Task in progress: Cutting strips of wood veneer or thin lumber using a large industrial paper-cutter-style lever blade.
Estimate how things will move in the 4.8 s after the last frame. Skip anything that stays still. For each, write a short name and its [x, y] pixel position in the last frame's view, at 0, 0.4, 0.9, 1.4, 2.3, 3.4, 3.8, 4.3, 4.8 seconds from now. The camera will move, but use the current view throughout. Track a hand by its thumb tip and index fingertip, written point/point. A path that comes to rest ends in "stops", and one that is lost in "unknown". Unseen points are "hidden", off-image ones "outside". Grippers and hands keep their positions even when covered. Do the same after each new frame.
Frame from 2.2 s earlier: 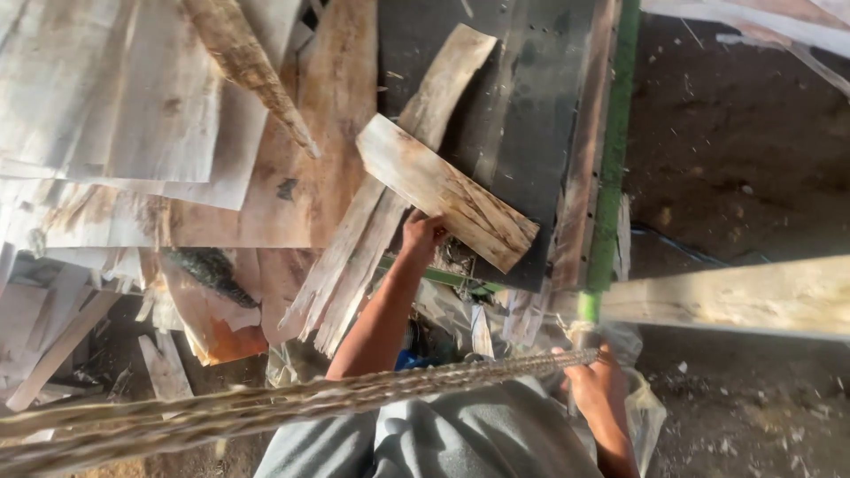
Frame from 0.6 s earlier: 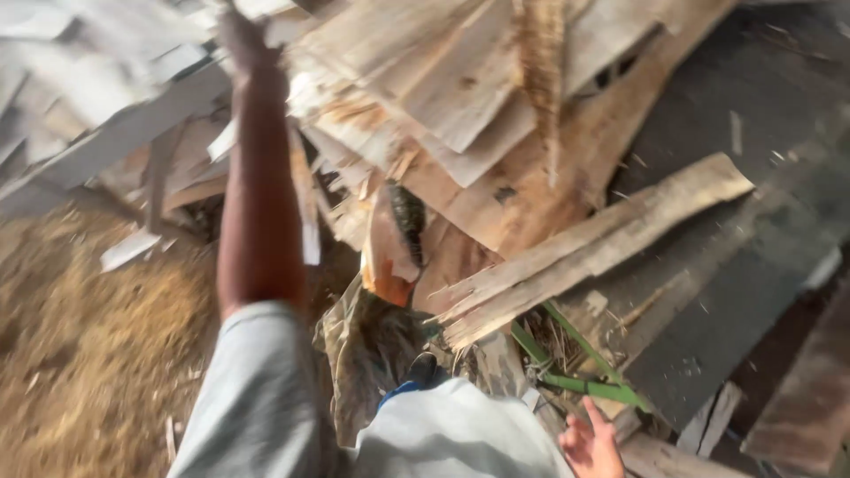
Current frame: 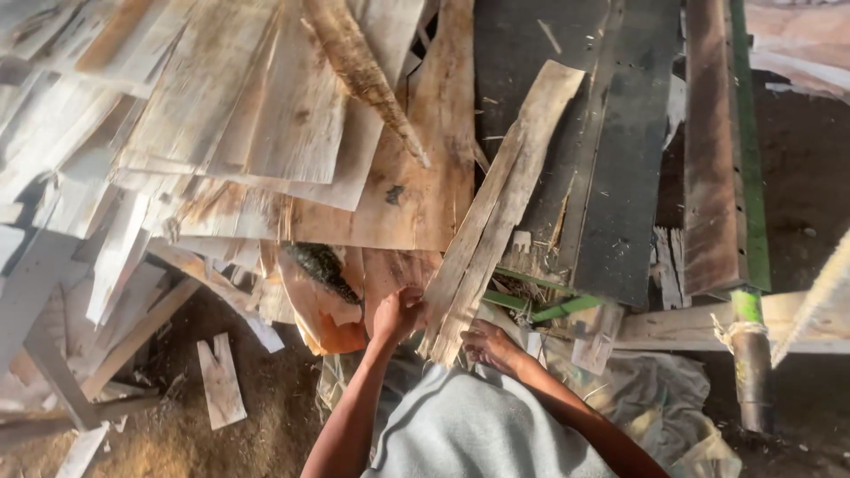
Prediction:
split veneer strip with frayed end: [502, 212] [522, 213] [643, 213] [650, 226] [662, 186] [649, 191] [644, 192] [631, 189] [640, 189]
green lever blade with handle: [724, 153] [724, 153] [724, 153] [778, 164] [743, 162] outside stops
left hand: [421, 304]/[416, 294] [466, 306]/[466, 305] [590, 328]/[590, 318] [603, 322]/[595, 312] [620, 285]/[604, 254] [599, 293]/[580, 261] [638, 281]/[607, 244] [638, 269]/[610, 251] [639, 266]/[613, 247]
right hand: [467, 332]/[460, 322] [495, 326]/[492, 311] [614, 346]/[609, 325] [789, 368]/[739, 347] [657, 364]/[679, 342] [647, 342]/[649, 334] [605, 338]/[601, 334] [619, 289]/[609, 300] [618, 378]/[614, 386]

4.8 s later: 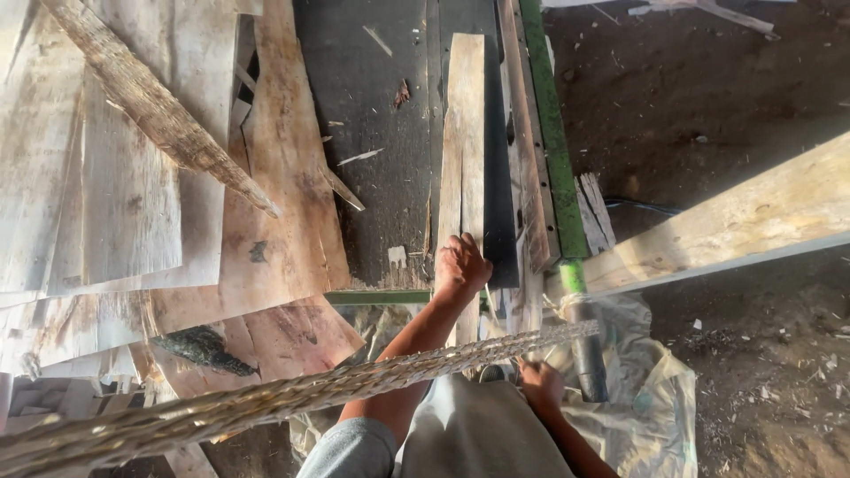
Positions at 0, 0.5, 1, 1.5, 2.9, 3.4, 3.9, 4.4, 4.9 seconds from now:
split veneer strip with frayed end: [462, 186] [460, 196] [454, 208] [471, 210] [474, 174] [421, 166] [370, 202] [327, 213] [336, 222]
green lever blade with handle: [542, 133] [542, 133] [542, 133] [514, 132] [505, 138] [515, 138] [515, 153] [508, 145] [513, 135]
left hand: [488, 259]/[462, 246] [474, 251]/[461, 244] [450, 248]/[452, 250] [466, 282]/[453, 249] [474, 215]/[468, 216] [447, 201]/[439, 199] [366, 202]/[361, 209] [353, 212]/[354, 215] [365, 215]/[371, 218]
right hand: [523, 362]/[523, 369] [527, 392]/[533, 401] [567, 441]/[575, 436] [554, 342]/[557, 303] [536, 340]/[546, 308] [543, 325]/[556, 307] [535, 330]/[554, 307] [531, 331]/[550, 308] [553, 335]/[563, 300]

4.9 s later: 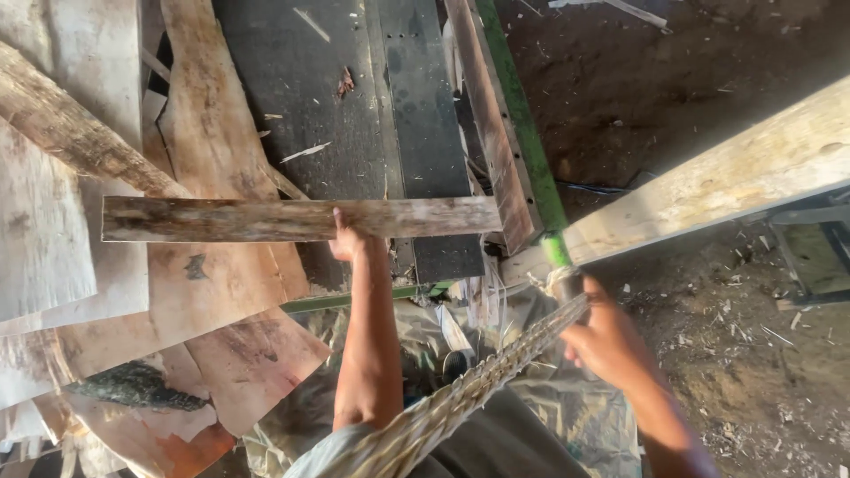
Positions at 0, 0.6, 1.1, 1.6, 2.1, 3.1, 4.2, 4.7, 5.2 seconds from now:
split veneer strip with frayed end: [303, 219] [308, 230] [323, 249] [299, 332] hidden hidden hidden hidden hidden
long tapered brown veneer strip: [64, 126] [64, 126] [64, 126] [64, 126] [64, 126] outside outside [397, 262] [468, 242]
green lever blade with handle: [507, 119] [483, 144] [508, 110] [512, 77] stops
left hand: [336, 210]/[341, 213] [337, 210]/[344, 216] [332, 248]/[328, 245] [322, 352]/[314, 346] outside outside [257, 286]/[244, 265] [421, 272]/[421, 258] [464, 343]/[458, 308]
right hand: [559, 323]/[562, 287] [509, 326]/[521, 299] [560, 326]/[545, 312] [462, 323]/[453, 320] outside [221, 258]/[210, 214] [379, 393]/[372, 366] [457, 399]/[450, 374] [520, 369]/[509, 346]

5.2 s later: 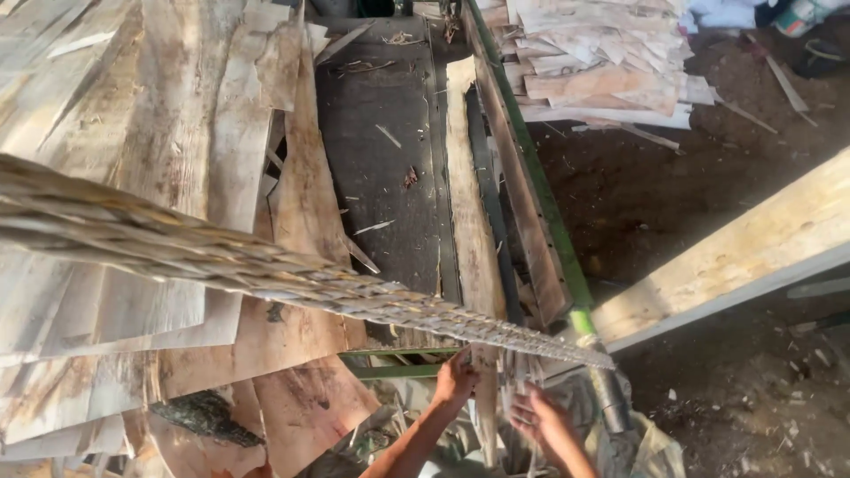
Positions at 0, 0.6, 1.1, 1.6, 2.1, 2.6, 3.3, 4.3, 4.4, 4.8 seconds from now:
long tapered brown veneer strip: [475, 246] [478, 256] [488, 248] [489, 220] [486, 213] [491, 230] [450, 228] [463, 255] [469, 253] [488, 243]
green lever blade with handle: [529, 179] [520, 184] [522, 190] [515, 184] [515, 200] [532, 219] [515, 212] [521, 191] [523, 189] [528, 192]
left hand: [478, 379]/[473, 348] [485, 390]/[485, 383] [490, 368]/[482, 341] [496, 358]/[489, 329] [492, 338]/[485, 314] [490, 336]/[489, 313] [439, 376]/[427, 342] [459, 349]/[462, 338] [468, 348]/[466, 332] [492, 348]/[481, 316]
right hand: [528, 401]/[519, 384] [576, 383]/[575, 361] [576, 384]/[577, 354] [549, 385]/[555, 367] [552, 390]/[563, 369] [572, 397]/[578, 375] [554, 389]/[566, 376] [567, 383]/[580, 366] stops

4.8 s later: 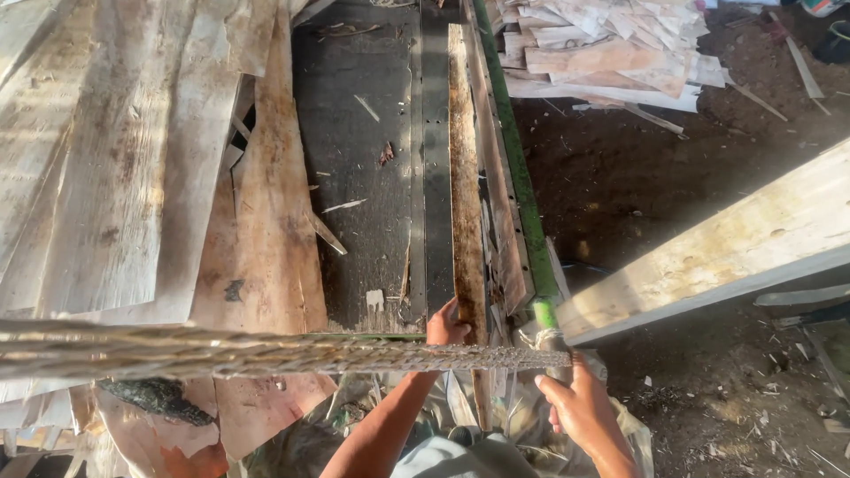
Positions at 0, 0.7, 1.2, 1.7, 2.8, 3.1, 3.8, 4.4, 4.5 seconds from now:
long tapered brown veneer strip: [466, 219] [465, 207] [466, 207] [471, 216] [434, 232] [448, 226] [293, 210] [274, 259] [278, 257]
green lever blade with handle: [511, 166] [492, 178] [496, 183] [501, 205] [497, 188] [503, 195] stops
left hand: [465, 328]/[457, 294] [464, 329]/[454, 298] [473, 319]/[462, 291] [474, 319]/[464, 291] [426, 323]/[426, 320] [440, 301]/[446, 295] [325, 241]/[326, 237] [348, 265]/[341, 259] [352, 262]/[345, 256]
right hand: [536, 375]/[550, 358] [515, 383]/[527, 364] [520, 381]/[534, 364] [520, 392]/[531, 377] [522, 381]/[533, 371] [509, 403]/[492, 401] [533, 357]/[512, 349] [530, 384]/[538, 352] [539, 380]/[547, 348]

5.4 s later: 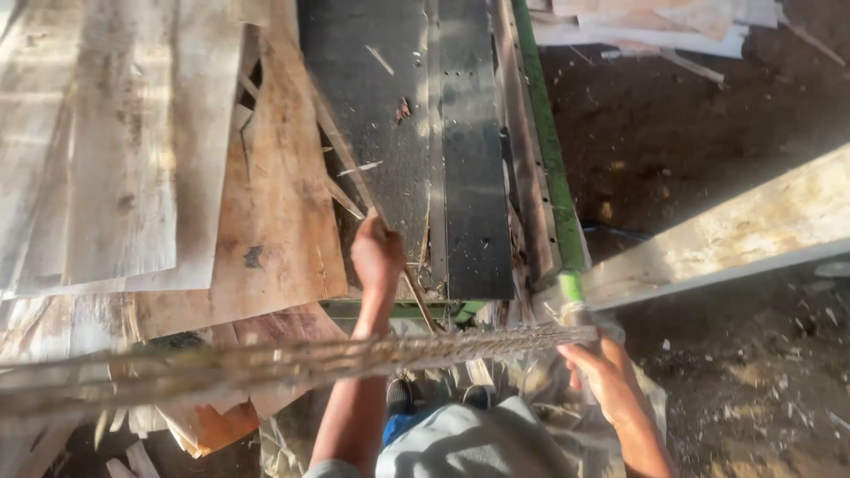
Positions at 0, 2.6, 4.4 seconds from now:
long tapered brown veneer strip: [361, 186] outside hidden
wide pale veneer sheet with knot: [126, 139] [126, 139] [237, 225]
green lever blade with handle: [538, 146] hidden [544, 105]
left hand: [391, 231]/[384, 219] outside unknown
right hand: [563, 346]/[566, 338] [442, 337]/[439, 336] [320, 331]/[338, 315]

